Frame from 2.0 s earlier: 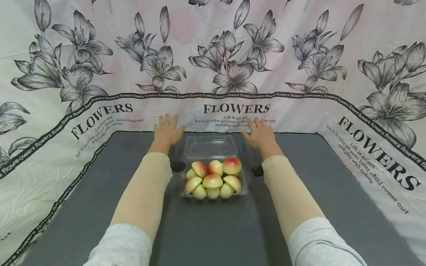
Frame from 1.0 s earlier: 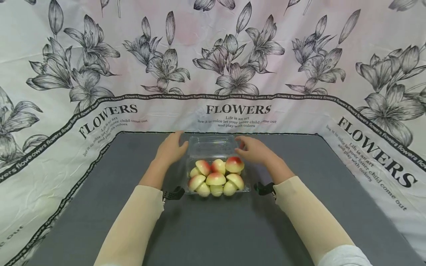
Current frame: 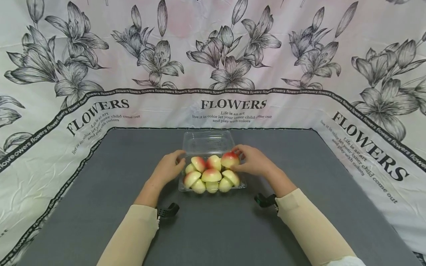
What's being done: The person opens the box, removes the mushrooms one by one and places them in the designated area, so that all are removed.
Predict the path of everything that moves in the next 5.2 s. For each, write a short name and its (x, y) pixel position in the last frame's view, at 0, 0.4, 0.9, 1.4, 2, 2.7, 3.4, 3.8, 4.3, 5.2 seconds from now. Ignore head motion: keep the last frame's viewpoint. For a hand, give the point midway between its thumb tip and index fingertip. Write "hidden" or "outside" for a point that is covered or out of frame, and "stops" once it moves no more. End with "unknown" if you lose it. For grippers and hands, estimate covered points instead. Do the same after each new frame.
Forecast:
red-capped yellow toy mushroom: (230, 160) (232, 158) (238, 155) (248, 154) (253, 157) stops
red-capped yellow toy mushroom: (212, 180) (212, 180) (212, 180) (212, 180) (212, 180) (212, 180) (212, 180) (212, 180) (211, 179) (216, 168)
right hand: (233, 159) (236, 155) (242, 150) (253, 148) (258, 151) (259, 149) (252, 146) (234, 156) (217, 173) (221, 165)

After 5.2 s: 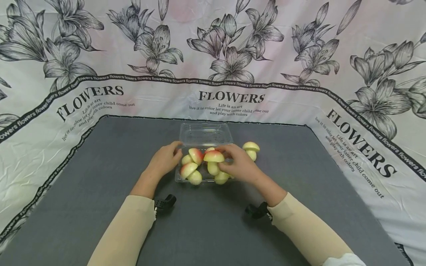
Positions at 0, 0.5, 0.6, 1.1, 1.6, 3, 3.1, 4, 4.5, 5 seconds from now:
red-capped yellow toy mushroom: (214, 161) (229, 157) (232, 155) (251, 149) (267, 147) (269, 154) stops
right hand: (220, 158) (235, 153) (238, 152) (255, 144) (271, 141) (271, 144) (270, 143) (237, 153) (229, 168) (228, 164)

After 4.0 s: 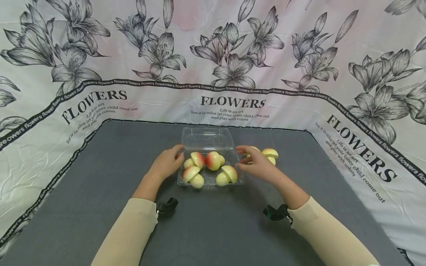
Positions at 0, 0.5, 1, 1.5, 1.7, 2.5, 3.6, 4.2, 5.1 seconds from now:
red-capped yellow toy mushroom: (227, 175) (226, 176) (226, 174) (231, 165) (238, 161) (265, 157) (289, 155) (287, 159) (284, 158)
right hand: (239, 157) (231, 171) (230, 168) (237, 158) (244, 155) (272, 152) (295, 150) (292, 153) (290, 146)

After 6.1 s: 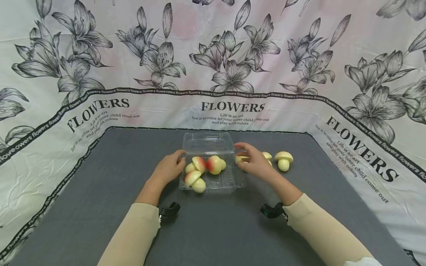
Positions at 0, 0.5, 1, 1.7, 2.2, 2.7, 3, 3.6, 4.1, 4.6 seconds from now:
red-capped yellow toy mushroom: (216, 165) (215, 165) (215, 165) (223, 157) (243, 160) (252, 171) (249, 177) stops
right hand: (239, 153) (222, 162) (218, 164) (228, 155) (250, 154) (257, 164) (253, 171) (256, 168) (242, 156) (211, 167)

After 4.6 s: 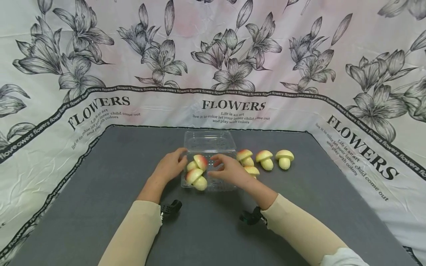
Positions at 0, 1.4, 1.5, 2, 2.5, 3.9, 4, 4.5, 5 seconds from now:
red-capped yellow toy mushroom: (196, 179) (215, 169) (221, 167) (254, 163) (271, 169) (269, 176) stops
right hand: (212, 166) (220, 163) (226, 161) (260, 158) (277, 163) (272, 154) (267, 152) (235, 154) (211, 161)

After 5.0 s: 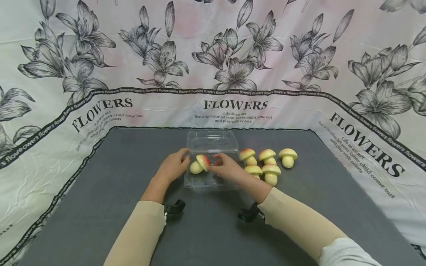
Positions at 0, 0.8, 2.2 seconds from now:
red-capped yellow toy mushroom: (200, 164) (200, 164) (271, 163)
right hand: (214, 161) (207, 160) (272, 156)

